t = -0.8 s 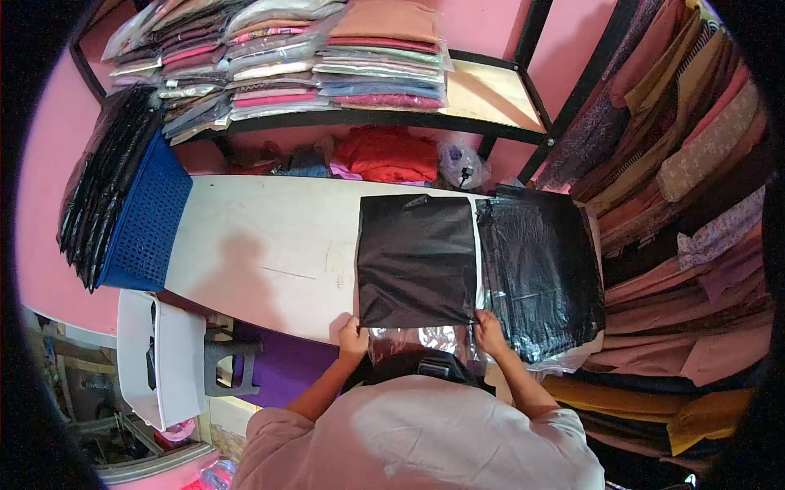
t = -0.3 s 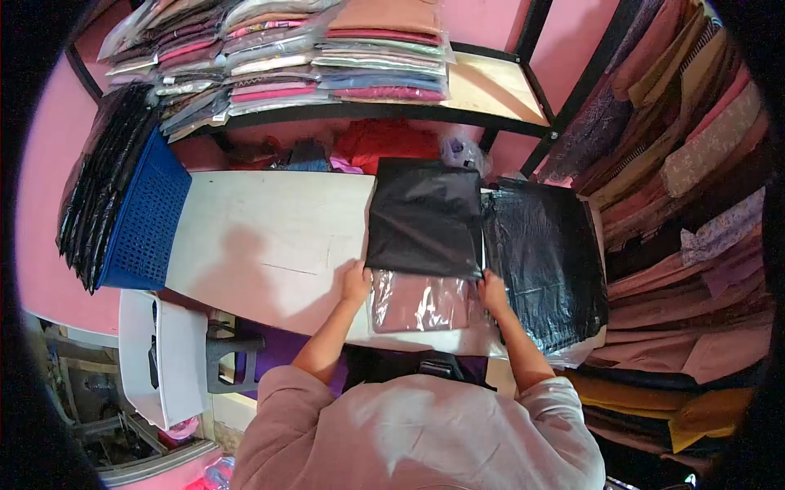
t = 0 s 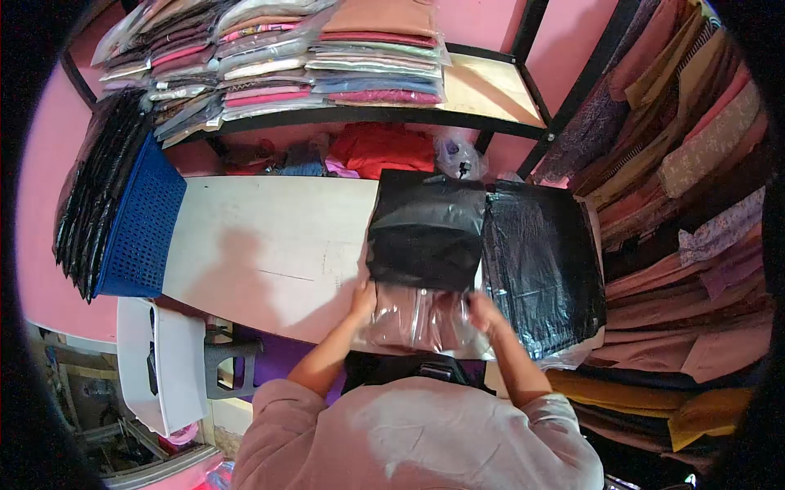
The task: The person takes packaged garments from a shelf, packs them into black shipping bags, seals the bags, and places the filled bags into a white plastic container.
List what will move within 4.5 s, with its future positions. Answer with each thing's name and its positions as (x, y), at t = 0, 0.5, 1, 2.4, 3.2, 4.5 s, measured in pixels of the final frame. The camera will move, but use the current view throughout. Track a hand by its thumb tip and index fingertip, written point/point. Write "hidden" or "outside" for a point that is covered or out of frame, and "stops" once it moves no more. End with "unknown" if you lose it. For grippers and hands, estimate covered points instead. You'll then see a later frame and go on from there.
black plastic shipping bag: (427, 233) (432, 237) (434, 210) (419, 266) (419, 272) (416, 265)
pink garment in clear plastic wrap: (422, 314) (422, 281) hidden hidden hidden hidden
left hand: (369, 278)/(375, 281) (353, 233)/(361, 241) (326, 176)/(332, 191) (410, 251)/(398, 223) (383, 333)/(395, 304) (355, 298)/(347, 304)
right hand: (472, 291)/(467, 294) (510, 255)/(499, 258) (546, 184)/(537, 186) (421, 247)/(438, 223) (446, 324)/(456, 292) (467, 305)/(471, 313)

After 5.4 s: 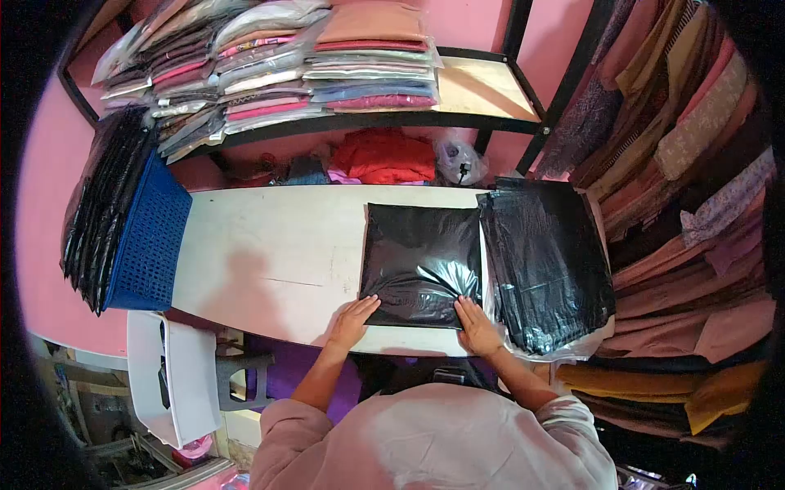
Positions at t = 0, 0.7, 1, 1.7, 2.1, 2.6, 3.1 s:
black plastic shipping bag: (422, 265) (407, 269) (401, 291) (399, 290) (397, 289) (355, 296) (307, 339)
left hand: (369, 323)/(379, 301) (315, 216)/(310, 209) (341, 247)/(320, 237) (353, 253)/(329, 238) (349, 251)/(342, 246) (304, 268)/(305, 264) (254, 321)/(255, 317)
right hand: (460, 329)/(458, 304) (489, 211)/(490, 204) (444, 242)/(463, 222) (444, 250)/(465, 233) (442, 273)/(460, 263) (423, 334)/(423, 337) (341, 368)/(354, 354)

